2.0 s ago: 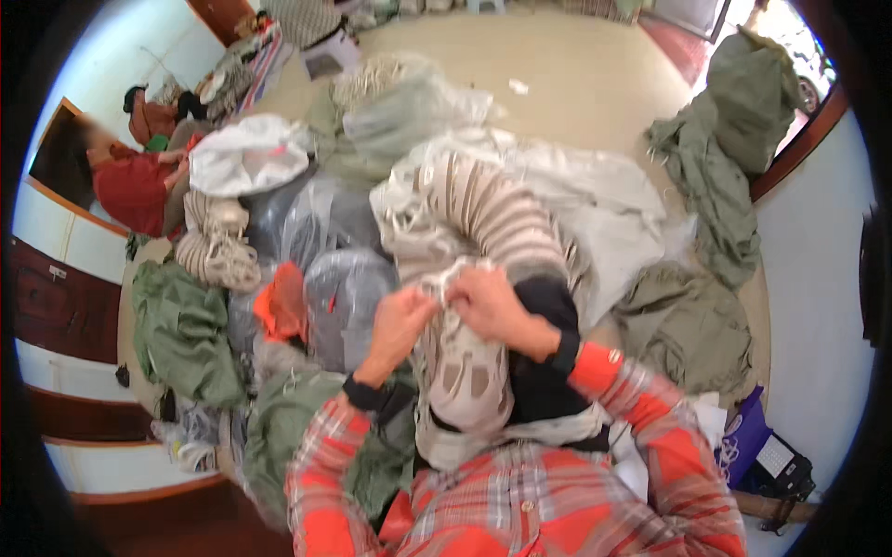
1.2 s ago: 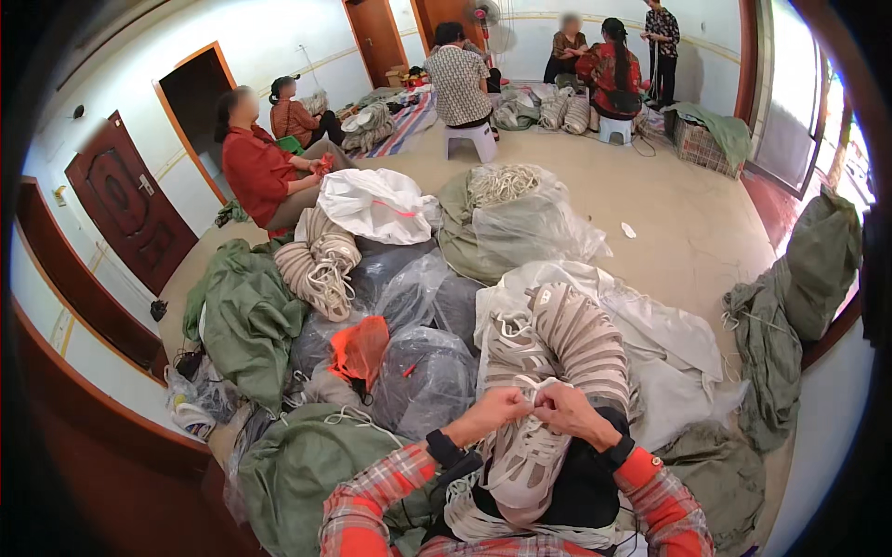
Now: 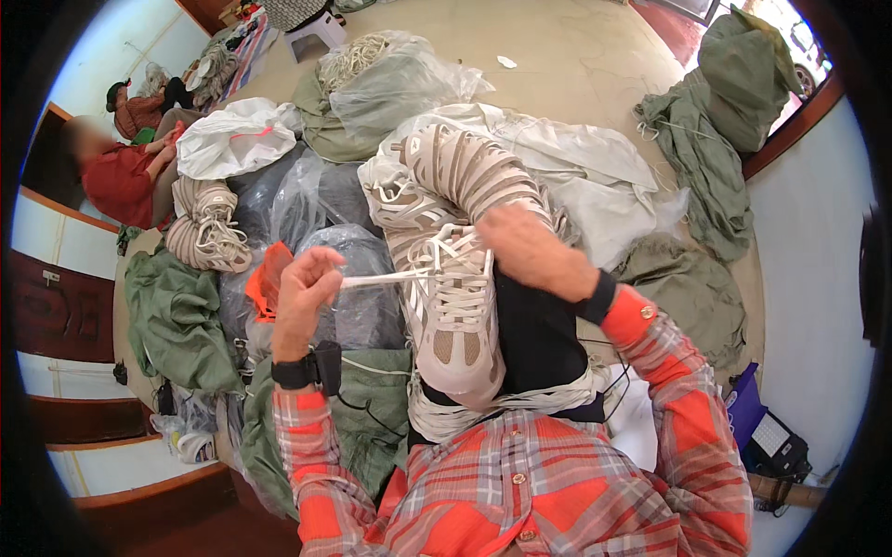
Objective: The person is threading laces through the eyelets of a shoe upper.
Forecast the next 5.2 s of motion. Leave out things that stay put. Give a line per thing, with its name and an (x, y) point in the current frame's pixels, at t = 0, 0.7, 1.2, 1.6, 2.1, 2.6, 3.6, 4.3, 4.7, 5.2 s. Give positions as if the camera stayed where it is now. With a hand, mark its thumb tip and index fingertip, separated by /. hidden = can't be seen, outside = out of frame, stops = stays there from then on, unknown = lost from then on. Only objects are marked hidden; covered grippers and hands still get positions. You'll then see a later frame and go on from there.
white flat shoelace: (449, 272) (469, 267) (468, 267) (462, 272) (512, 261) (481, 252) (489, 276) (465, 266) (474, 279) (472, 287)
left hand: (349, 276)/(351, 263) (446, 271)/(447, 269) (433, 263)/(429, 272) (429, 261)/(438, 245) (506, 272)/(498, 265) (516, 305)/(519, 295) (440, 264)/(439, 263) (442, 240)/(445, 242) (476, 265)/(478, 262) (472, 267)/(472, 263)
right hand: (504, 244)/(498, 234) (631, 212)/(635, 210) (619, 238)/(627, 240) (665, 244)/(670, 253) (694, 258)/(693, 260) (602, 222)/(595, 217) (737, 360)/(725, 382) (502, 269)/(496, 258) (504, 264)/(498, 250) (503, 261)/(500, 244)

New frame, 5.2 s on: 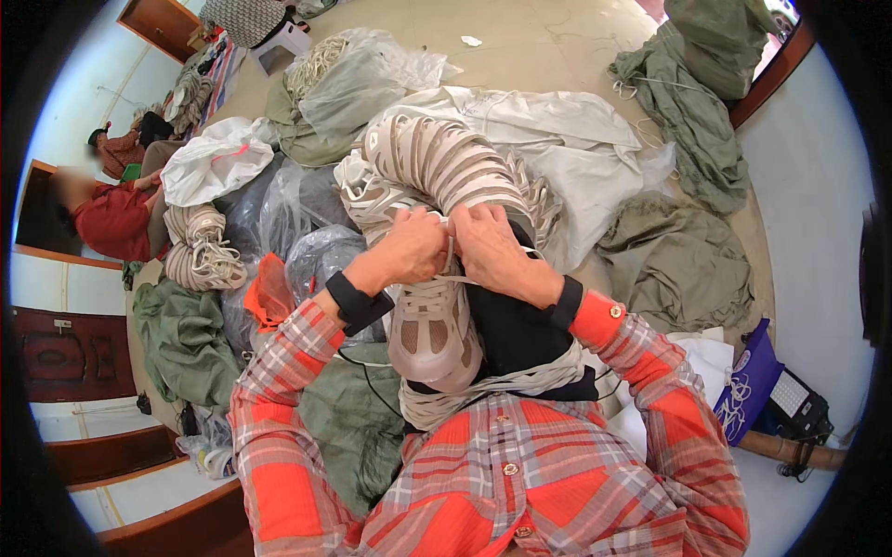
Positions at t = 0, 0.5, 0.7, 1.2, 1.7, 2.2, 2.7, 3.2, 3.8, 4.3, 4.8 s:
beige mesh shoe upper: (432, 306) (425, 305) (425, 306) (427, 303) (427, 303) (427, 303) (427, 303) (427, 303) (433, 312) (390, 317) (390, 317)
white flat shoelace: (438, 274) (413, 253) (421, 255) (424, 254) (421, 254) (423, 257) (425, 255) (419, 259) (436, 257) (411, 228) (412, 252)
left hand: (436, 255)/(436, 251) (394, 227)/(391, 224) (394, 234)/(397, 242) (356, 228)/(365, 233) (354, 240)/(364, 243) (314, 237)/(320, 241) (306, 216)/(303, 215) (333, 239)/(331, 236) (433, 240)/(421, 238) (388, 174)/(397, 177) (395, 185)/(403, 185)
right hand: (465, 244)/(458, 227) (432, 273)/(441, 257) (448, 241)/(451, 234) (479, 240)/(478, 217) (447, 211)/(466, 210) (477, 272)/(488, 274) (473, 252)/(486, 256) (477, 273)/(494, 287) (437, 254)/(447, 250) (411, 174)/(415, 174) (406, 172)/(403, 172)

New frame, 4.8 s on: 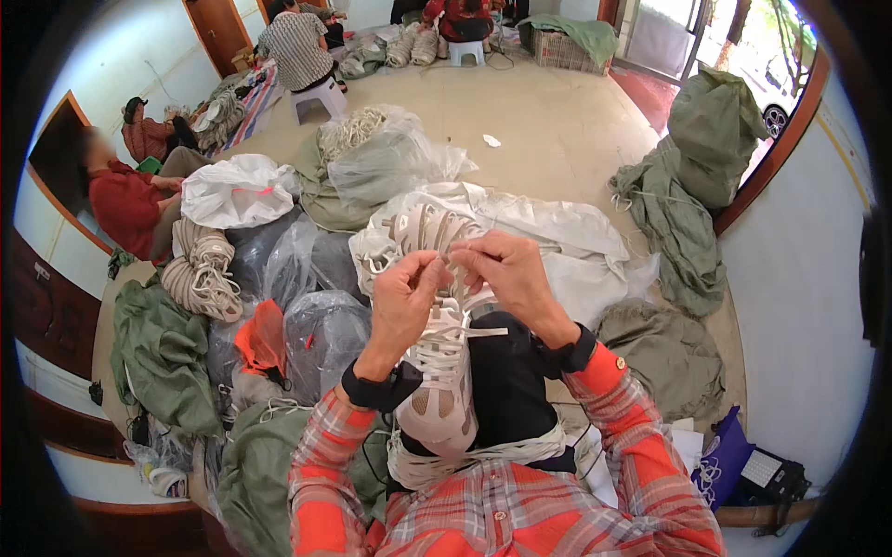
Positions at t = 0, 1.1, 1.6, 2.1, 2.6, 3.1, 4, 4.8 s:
white flat shoelace: (446, 323) (453, 330) (443, 327) (437, 326) (430, 335) (430, 335) hidden hidden
beige mesh shoe upper: hidden hidden hidden hidden hidden (488, 311) (473, 342) (456, 375)
nested stack of shoe uppers: (446, 234) (446, 234) (446, 234) (446, 234) (446, 234) (463, 249) (469, 256) (458, 254)
left hand: (443, 266)/(447, 267) (442, 329)/(445, 311) (444, 352)/(426, 360) (423, 324)/(407, 332) (420, 302)/(426, 314) (411, 315)/(411, 318) (454, 302)/(449, 304) (457, 322)/(451, 308)
right hand: (456, 257)/(452, 256) (481, 316)/(475, 311) (466, 329)/(468, 325) (465, 340)/(460, 334) (469, 329)/(465, 317) (514, 315)/(521, 291) (496, 313)/(508, 289) (495, 335)/(512, 294)

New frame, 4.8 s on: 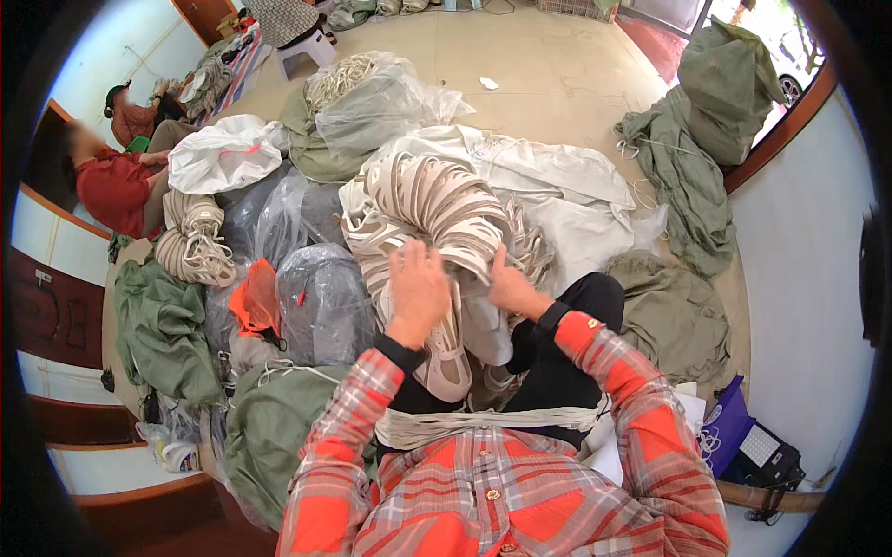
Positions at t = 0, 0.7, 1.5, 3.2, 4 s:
beige mesh shoe upper: (443, 334) (438, 329) (423, 335) stops
left hand: (444, 276)/(437, 261) (428, 268)/(436, 271) (423, 287)/(443, 275) (421, 300)/(415, 277) (417, 300)/(415, 279)
right hand: (487, 289)/(505, 244) (456, 337)/(454, 349) (411, 393)/(455, 391) (457, 299)/(447, 294) (473, 281)/(471, 275)

